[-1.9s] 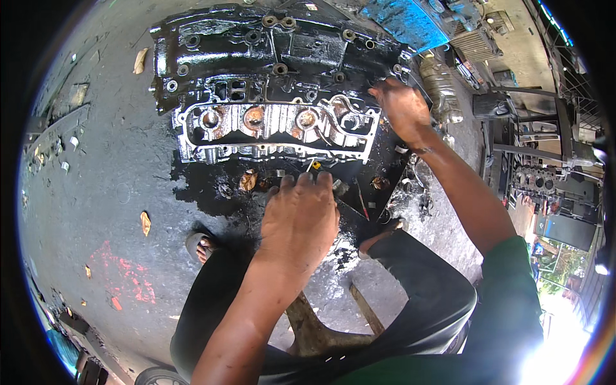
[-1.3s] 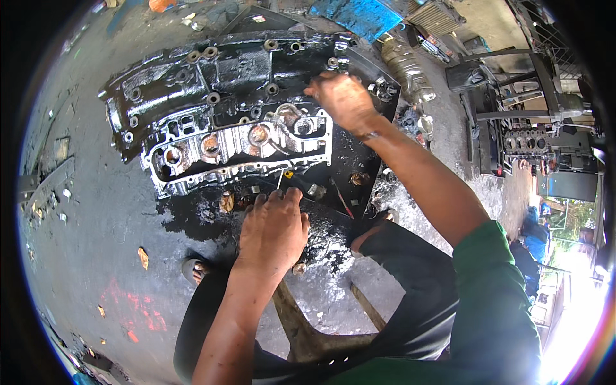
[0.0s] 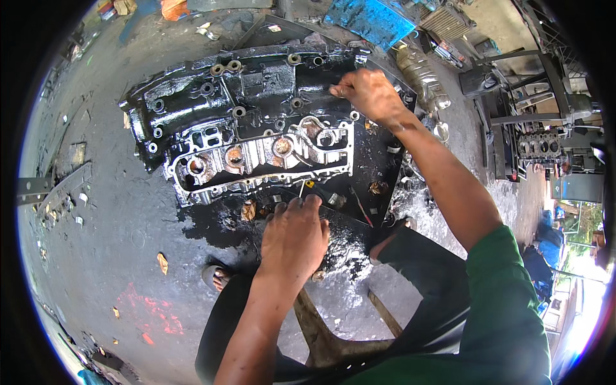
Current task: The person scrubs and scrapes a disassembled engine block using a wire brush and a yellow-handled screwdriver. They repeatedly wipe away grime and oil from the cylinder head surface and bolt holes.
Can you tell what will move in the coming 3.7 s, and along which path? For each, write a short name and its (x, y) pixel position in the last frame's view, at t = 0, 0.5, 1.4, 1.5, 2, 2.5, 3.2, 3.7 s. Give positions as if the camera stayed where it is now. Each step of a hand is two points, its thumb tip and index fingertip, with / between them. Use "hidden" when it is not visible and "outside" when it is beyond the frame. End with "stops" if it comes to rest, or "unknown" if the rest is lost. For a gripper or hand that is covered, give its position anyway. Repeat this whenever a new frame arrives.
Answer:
small paintbrush with black bristles and metal ferrule: (333, 87) (302, 73) (345, 93) (343, 96) (325, 99) (334, 96) stops
right hand: (326, 87)/(339, 91) (304, 80)/(319, 84) (350, 99)/(350, 95) (348, 100)/(349, 95) (332, 103)/(336, 101) (338, 100)/(343, 96) (342, 103)/(347, 98) (339, 105)/(349, 98)

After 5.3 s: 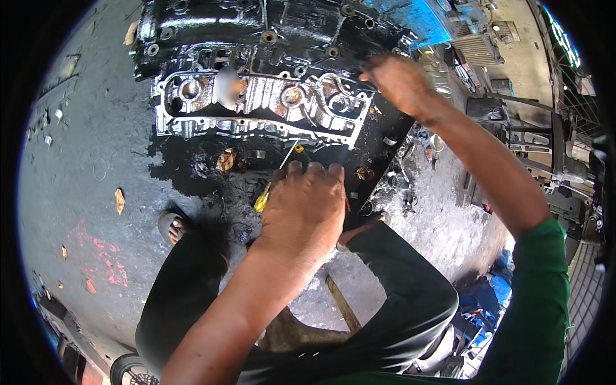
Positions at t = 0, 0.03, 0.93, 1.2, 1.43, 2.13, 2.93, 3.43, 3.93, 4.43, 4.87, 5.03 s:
small paintbrush with black bristles and metal ferrule: (364, 70) (367, 68) (358, 74) (340, 71) (328, 72) (341, 67) (339, 68) (333, 175) (321, 183) (327, 160) (342, 159) (323, 134)
left hand: (325, 196)/(323, 171) (326, 197)/(324, 173) (305, 194)/(303, 170) (309, 197)/(307, 171) (301, 192)/(300, 168) (306, 199)/(309, 176) (314, 205)/(315, 184) (301, 134)/(296, 119) (314, 59)/(337, 27) (251, 87)/(239, 65) (175, 109)/(169, 133) (175, 111)/(172, 137)
right hand: (369, 77)/(376, 77) (369, 76)/(377, 76) (352, 72)/(365, 75) (342, 77)/(358, 79) (336, 79)/(348, 79) (337, 74)/(350, 71) (350, 77)/(348, 81) (339, 181)/(339, 179) (321, 186)/(316, 186) (326, 161)/(323, 159) (340, 162)/(334, 162) (331, 142)/(330, 138)

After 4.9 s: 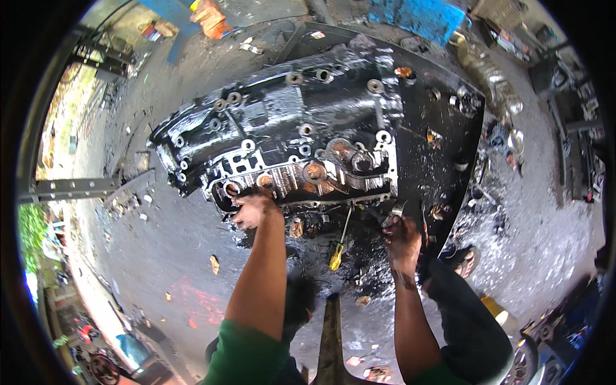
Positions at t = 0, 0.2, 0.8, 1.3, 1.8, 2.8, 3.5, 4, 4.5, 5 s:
small paintbrush with black bristles and metal ferrule: (397, 211) (353, 201) (293, 127) (300, 127) (368, 131) (356, 121) (339, 128) (357, 120) (341, 129) (342, 128)
right hand: (393, 216)/(389, 216) (362, 208)/(362, 202) (287, 137)/(305, 125) (301, 134)/(318, 123) (370, 143)/(383, 135) (368, 132)/(372, 128) (351, 137)/(358, 134) (364, 134)/(377, 133) (343, 144)/(345, 140) (354, 139)/(356, 132)

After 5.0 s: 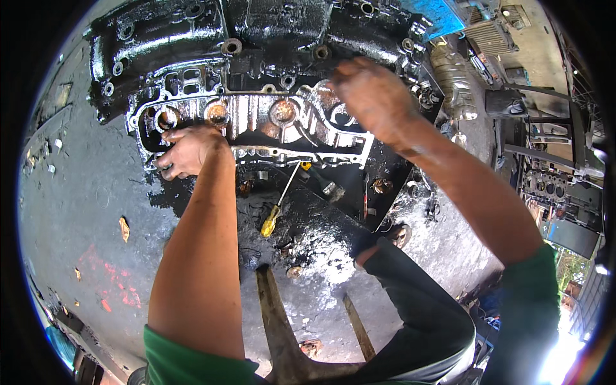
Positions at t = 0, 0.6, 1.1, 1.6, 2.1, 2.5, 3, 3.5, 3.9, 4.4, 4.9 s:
small paintbrush with black bristles and metal ferrule: (332, 72) (364, 75) (350, 74) (356, 69) (340, 76) (332, 79) (363, 73) (380, 74) (395, 76) (442, 129) (329, 196)
right hand: (343, 88)/(345, 81) (363, 83)/(366, 82) (364, 91)/(368, 85) (358, 78)/(360, 76) (342, 79)/(344, 80) (338, 88)/(350, 87) (367, 86)/(377, 81) (372, 73)/(365, 83) (390, 84)/(407, 81) (439, 139)/(443, 129) (339, 196)/(341, 195)

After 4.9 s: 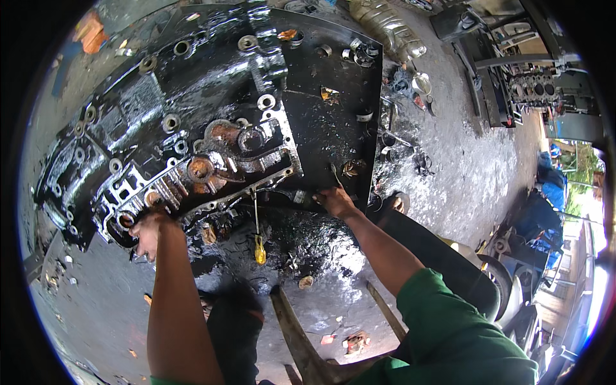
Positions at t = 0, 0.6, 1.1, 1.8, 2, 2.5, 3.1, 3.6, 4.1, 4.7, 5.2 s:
small paintbrush with black bristles and metal ferrule: (308, 199) (335, 186) (242, 79) (240, 93) (238, 91) (200, 103) (206, 131) (175, 116) (200, 113) (192, 113) (195, 138)
left hand: (131, 222)/(141, 241) (130, 227)/(142, 244) (134, 228)/(148, 244) stops
right hand: (317, 196)/(320, 192) (337, 186)/(336, 186) (253, 77)/(255, 69) (252, 100)/(261, 100) (254, 100)/(252, 100) (211, 108)/(210, 95) (218, 135)/(217, 122) (189, 117)/(197, 115) (205, 122)/(220, 129) (199, 124)/(213, 126) (204, 152)/(207, 145)

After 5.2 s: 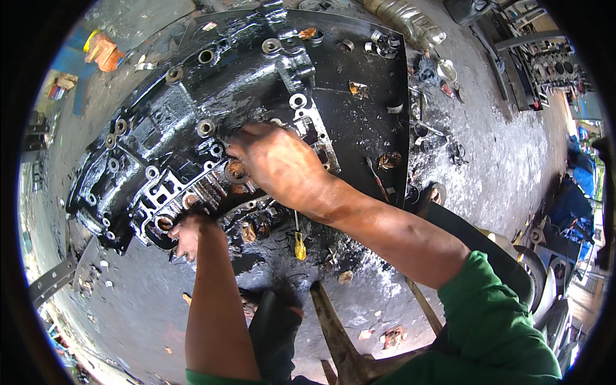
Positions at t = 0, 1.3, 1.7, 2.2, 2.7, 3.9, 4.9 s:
small paintbrush with black bristles and metal ferrule: (230, 141) (224, 134) (228, 132) (223, 132) (225, 130) (225, 121) (222, 120)
right hand: (240, 154)/(242, 147) (229, 140)/(238, 145) (232, 132)/(241, 146) (227, 145)/(236, 145) (231, 129)/(241, 145) (225, 126)/(234, 140) (225, 119)/(231, 135)

